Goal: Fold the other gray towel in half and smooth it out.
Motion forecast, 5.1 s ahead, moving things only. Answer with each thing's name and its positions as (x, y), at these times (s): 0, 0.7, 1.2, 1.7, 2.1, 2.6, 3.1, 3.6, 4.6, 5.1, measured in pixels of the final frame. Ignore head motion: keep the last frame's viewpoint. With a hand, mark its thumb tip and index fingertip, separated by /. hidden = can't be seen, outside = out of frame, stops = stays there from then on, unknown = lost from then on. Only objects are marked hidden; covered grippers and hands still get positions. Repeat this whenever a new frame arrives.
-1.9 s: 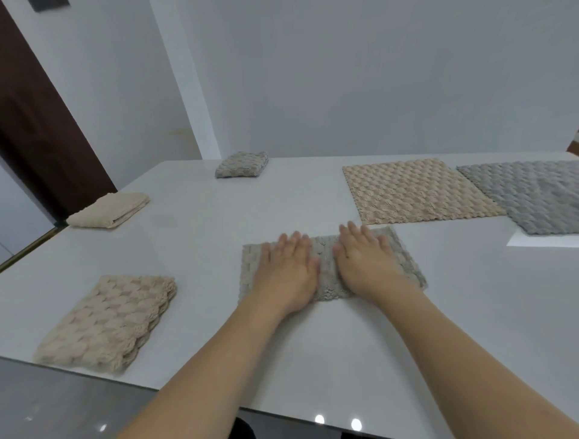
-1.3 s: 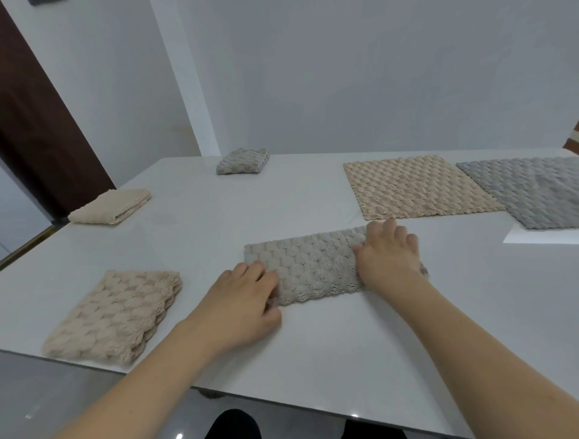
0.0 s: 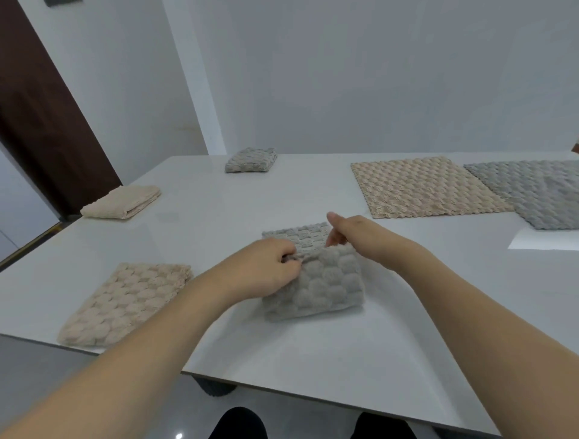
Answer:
gray textured towel: (315, 276) (307, 256) (306, 259) (315, 235) (317, 236) (314, 238) (312, 230) (310, 230) (315, 235) (319, 240)
left hand: (294, 259)/(283, 267) (278, 224)/(281, 228) (278, 225)/(277, 222) (296, 228)/(294, 237) (305, 233)/(294, 249) (298, 238)/(272, 253) (359, 249)/(327, 252) (333, 265)/(323, 254) (340, 250)/(325, 250) (304, 207)/(289, 209)
right hand: (324, 211)/(326, 249) (311, 216)/(318, 222) (301, 218)/(312, 220) (323, 206)/(327, 209) (325, 205)/(328, 209) (323, 209)/(326, 214) (323, 208)/(327, 212) (327, 206)/(328, 210) (327, 206)/(329, 210) (329, 194)/(337, 213)

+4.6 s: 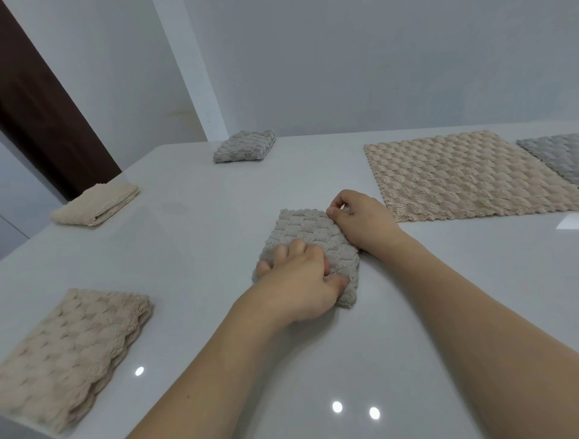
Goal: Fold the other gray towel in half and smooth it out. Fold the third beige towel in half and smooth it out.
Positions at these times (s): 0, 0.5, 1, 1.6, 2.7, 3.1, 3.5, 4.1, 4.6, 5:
gray textured towel: (312, 248) (318, 254) (318, 250) (435, 364) (517, 420) stops
beige textured towel: (461, 175) (461, 175) (461, 175) (461, 175) (461, 175) (463, 172) (436, 181) (380, 191) (334, 254) (321, 238)
left hand: (345, 272)/(325, 271) (297, 212)/(279, 212) (294, 222)/(282, 225) (391, 311)/(377, 317) (405, 267)/(399, 269) (414, 209)/(416, 196) (396, 211)/(387, 225) (306, 134)/(318, 147) (256, 183)/(253, 188) (278, 160)/(275, 141)
right hand: (330, 206)/(333, 211) (331, 192)/(343, 217) (328, 192)/(342, 216) (424, 284)/(460, 299) (488, 229)/(481, 233) (480, 215)/(472, 200) (466, 219)/(453, 204) (416, 96)/(434, 130) (378, 164)/(376, 173) (326, 160)/(323, 145)

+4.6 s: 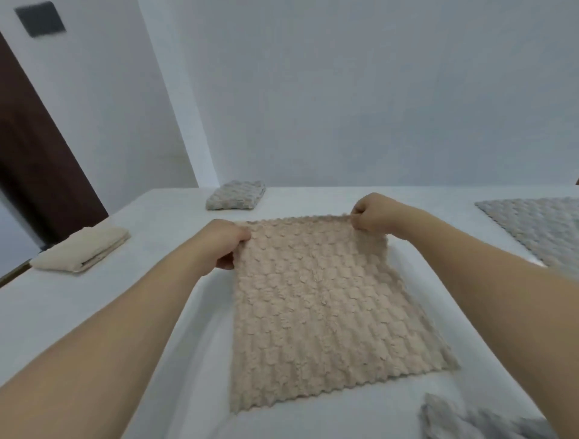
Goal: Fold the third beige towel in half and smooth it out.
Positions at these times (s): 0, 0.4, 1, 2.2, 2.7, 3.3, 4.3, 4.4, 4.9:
beige textured towel: (321, 303) (308, 286) (311, 281) (308, 280) (309, 285) (304, 284) (304, 279) (306, 279) (309, 283)
left hand: (250, 235)/(248, 241) (271, 215)/(269, 197) (254, 243)/(244, 227) (267, 244)/(266, 229) (287, 237)/(280, 222) (272, 260)/(265, 239) (258, 303)/(249, 274) (241, 290)/(231, 265) (288, 246)/(282, 229)
right hand: (361, 222)/(359, 230) (315, 216)/(311, 202) (347, 237)/(353, 220) (326, 243)/(330, 221) (313, 233)/(312, 218) (315, 250)/(314, 232) (349, 277)/(351, 254) (356, 269)/(361, 247) (304, 241)/(303, 226)

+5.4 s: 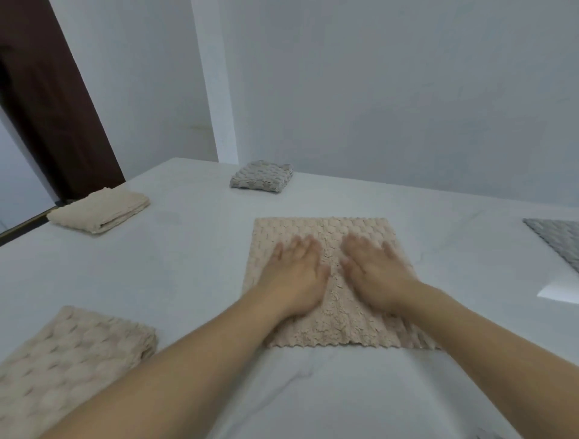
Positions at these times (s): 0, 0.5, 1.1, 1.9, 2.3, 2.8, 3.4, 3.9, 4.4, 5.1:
beige textured towel: (333, 277) (330, 275) (340, 301) (325, 288) (325, 295) (338, 297) (343, 285) stops
left hand: (322, 255)/(312, 231) (312, 302)/(302, 265) (278, 355)/(276, 361) (243, 262)/(245, 265) (249, 265)/(253, 271) (279, 256)/(267, 270) (300, 242)/(296, 231) (313, 277)/(301, 250) (328, 277)/(319, 250) (319, 278)/(310, 250)
right hand: (347, 255)/(348, 232) (356, 300)/(352, 267) (414, 356)/(406, 353) (364, 230)/(367, 234) (373, 258)/(373, 256) (395, 257)/(408, 264) (382, 238)/(380, 224) (392, 268)/(390, 246) (385, 269)/(382, 245) (383, 266)/(379, 244)

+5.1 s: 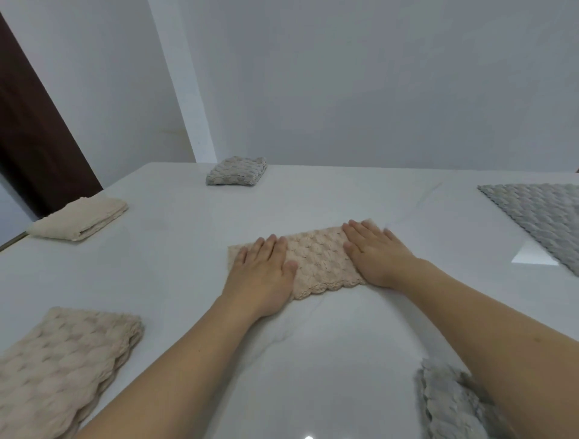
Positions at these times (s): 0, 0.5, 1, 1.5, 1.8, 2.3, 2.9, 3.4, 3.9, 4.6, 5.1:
beige textured towel: (318, 261) (316, 262) (298, 262) (304, 276) (307, 294) (301, 306) (297, 327) (299, 298) (304, 279) (304, 271) (295, 276)
left hand: (291, 257)/(282, 234) (300, 264)/(293, 238) (266, 295)/(259, 291) (235, 330)/(262, 318) (251, 327)/(249, 341) (252, 344)/(243, 355) (266, 370)/(250, 370) (261, 267)/(251, 281) (270, 245)/(258, 263) (284, 262)/(277, 267) (255, 262)/(246, 257)
right hand: (349, 241)/(346, 222) (332, 244)/(331, 224) (355, 238)/(352, 224) (314, 298)/(320, 300) (312, 370)/(322, 342) (312, 391)/(324, 361) (355, 332)/(329, 349) (317, 270)/(328, 278) (315, 241)/(314, 242) (324, 234)/(330, 240) (317, 243)/(323, 252)

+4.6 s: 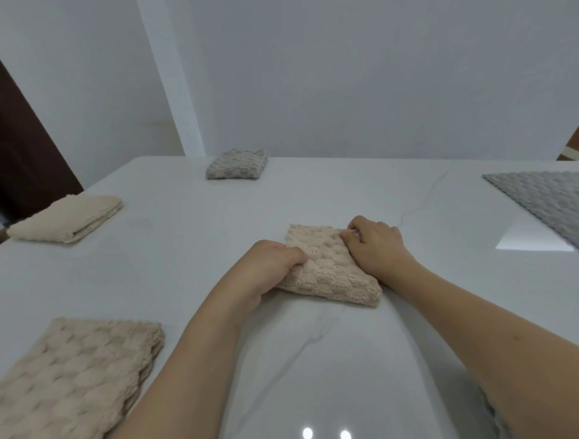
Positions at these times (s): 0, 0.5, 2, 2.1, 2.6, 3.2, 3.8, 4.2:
beige textured towel: (327, 265) (318, 271) (314, 259) (320, 263) (311, 274) (329, 266) (421, 166) (434, 149)
left hand: (311, 256)/(302, 262) (277, 258)/(267, 253) (315, 274)/(318, 273) (319, 274)/(320, 281) (300, 226)/(281, 223) (289, 244)/(278, 259) (383, 169)/(382, 169) (407, 149)/(403, 143)
right hand: (345, 227)/(349, 233) (340, 236)/(345, 245) (337, 235)/(343, 243) (338, 235)/(343, 243) (334, 230)/(359, 252) (339, 221)/(354, 231) (440, 163)/(437, 150) (456, 153)/(444, 136)

